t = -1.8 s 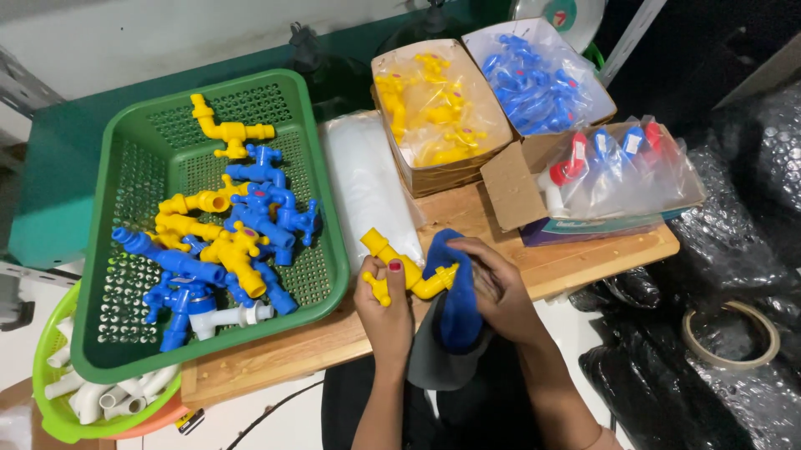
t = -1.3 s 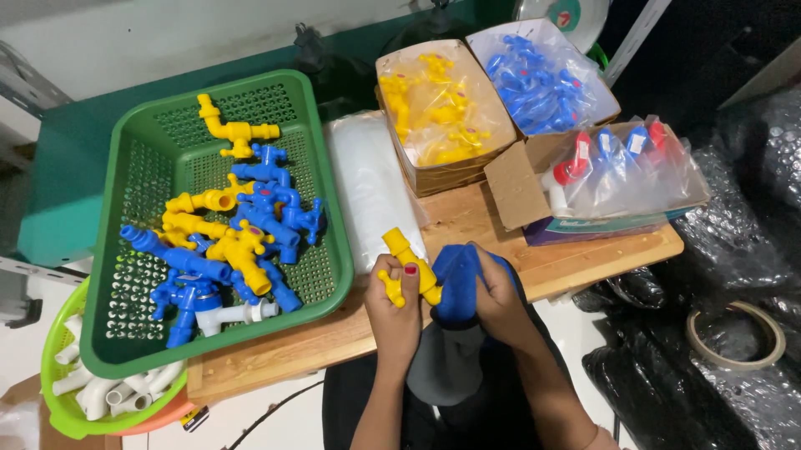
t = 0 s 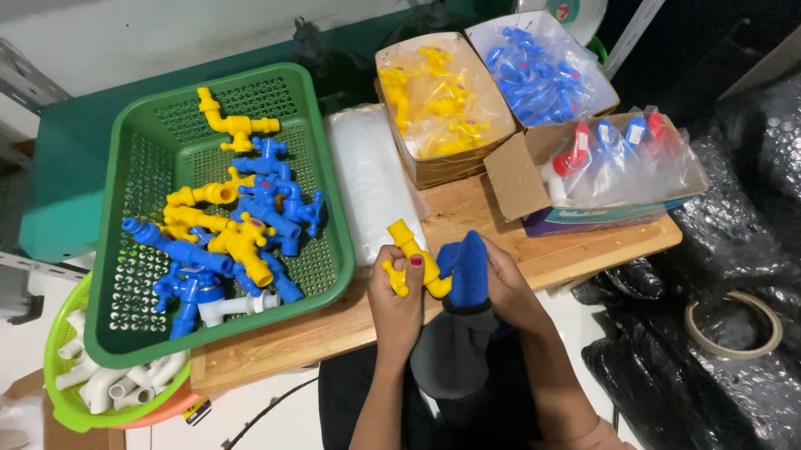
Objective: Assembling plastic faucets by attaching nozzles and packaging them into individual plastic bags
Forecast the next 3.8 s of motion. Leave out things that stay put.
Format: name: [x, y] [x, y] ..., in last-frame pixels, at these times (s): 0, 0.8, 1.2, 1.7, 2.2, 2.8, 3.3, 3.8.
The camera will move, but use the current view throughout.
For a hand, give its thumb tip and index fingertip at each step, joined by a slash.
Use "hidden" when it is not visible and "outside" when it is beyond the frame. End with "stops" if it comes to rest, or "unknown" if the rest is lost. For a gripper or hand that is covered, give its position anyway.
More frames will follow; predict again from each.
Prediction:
left hand: [411, 256]/[414, 262] [409, 257]/[411, 262] [419, 259]/[416, 259] [398, 257]/[402, 260] [416, 259]/[415, 258] [413, 256]/[406, 251] [413, 255]/[411, 254] [399, 257]/[399, 253]
right hand: [465, 253]/[455, 267] [471, 257]/[468, 272] [465, 269]/[473, 277] [463, 274]/[468, 265] [462, 273]/[465, 267] [469, 261]/[450, 267] [464, 264]/[450, 277] [460, 290]/[459, 267]

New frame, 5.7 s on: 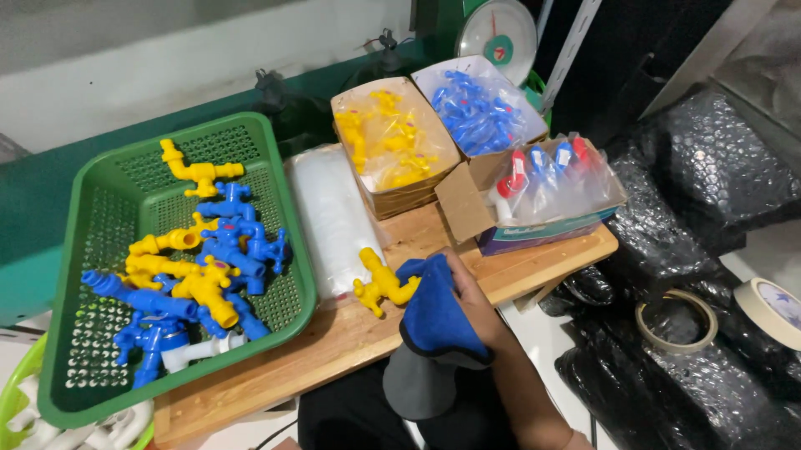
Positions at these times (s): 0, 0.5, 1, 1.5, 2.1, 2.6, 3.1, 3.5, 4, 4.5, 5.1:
yellow plastic faucet: [383, 284] [379, 285] [379, 282] [384, 275] [369, 290] [380, 279] [371, 282] [367, 281] [367, 279] [369, 282] [374, 281]
right hand: [429, 273]/[422, 271] [430, 272]/[420, 270] [431, 279]/[424, 277] [435, 292]/[432, 282] [418, 280]/[413, 282] [420, 276]/[416, 266] [411, 271]/[413, 285] [416, 276]/[422, 275] [401, 286]/[408, 277] [420, 278]/[418, 266] [421, 282]/[418, 266]

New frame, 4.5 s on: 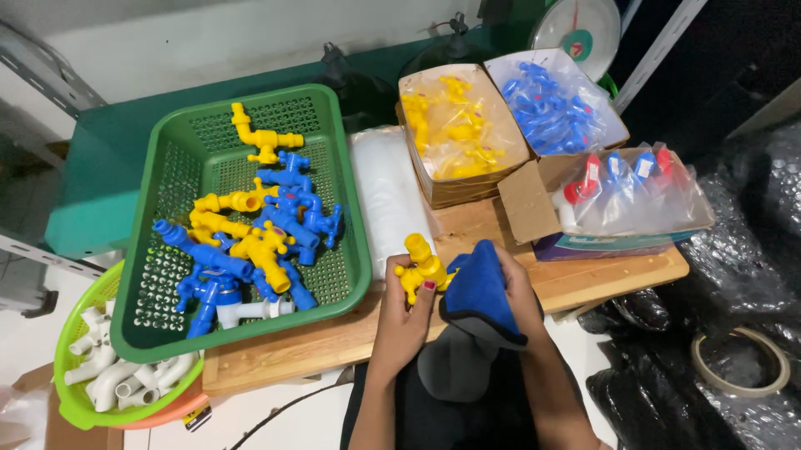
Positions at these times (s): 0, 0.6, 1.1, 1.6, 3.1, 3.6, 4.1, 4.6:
yellow plastic faucet: [424, 267] [430, 267] [428, 266] [431, 274] [429, 288] [438, 301] [426, 310] [440, 292]
blue and gray cloth: [473, 312] [475, 314] [477, 314] [481, 316] [477, 305] [481, 308] [472, 318] [489, 305]
left hand: [426, 280]/[418, 265] [441, 287]/[427, 267] [436, 285]/[425, 268] [433, 287]/[430, 269] [442, 297]/[433, 265] [463, 307]/[447, 285] [442, 294]/[448, 285] [468, 297]/[450, 272]
right hand: [474, 271]/[473, 258] [474, 275]/[472, 259] [461, 291]/[474, 258] [479, 277]/[487, 287] [483, 256]/[476, 230] [461, 268]/[477, 279] [474, 286]/[480, 300] [469, 274]/[480, 274]

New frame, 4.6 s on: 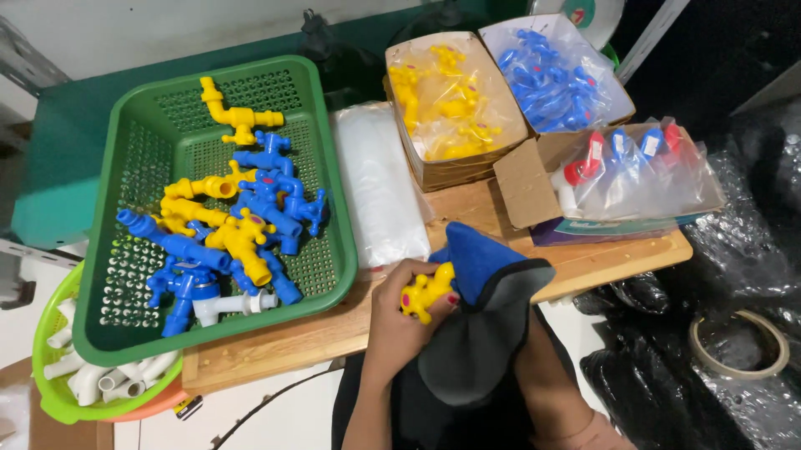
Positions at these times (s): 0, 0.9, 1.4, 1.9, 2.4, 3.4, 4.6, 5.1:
yellow plastic faucet: [428, 290] [414, 298] [407, 298] [399, 303] [403, 300] [410, 306] [405, 312] [408, 313]
blue and gray cloth: [481, 302] [465, 300] [460, 304] [450, 310] [451, 308] [458, 313] [454, 334] [460, 331]
left hand: [458, 295]/[439, 268] [438, 295]/[410, 287] [429, 286]/[414, 287] [419, 284]/[409, 285] [425, 291]/[409, 287] [435, 297]/[422, 291] stops
right hand: [459, 271]/[471, 269] [432, 250]/[432, 257] [426, 264]/[427, 264] [428, 273]/[429, 264] [437, 268]/[433, 268] [440, 276]/[436, 262] [437, 293]/[437, 287] [446, 294]/[441, 272]

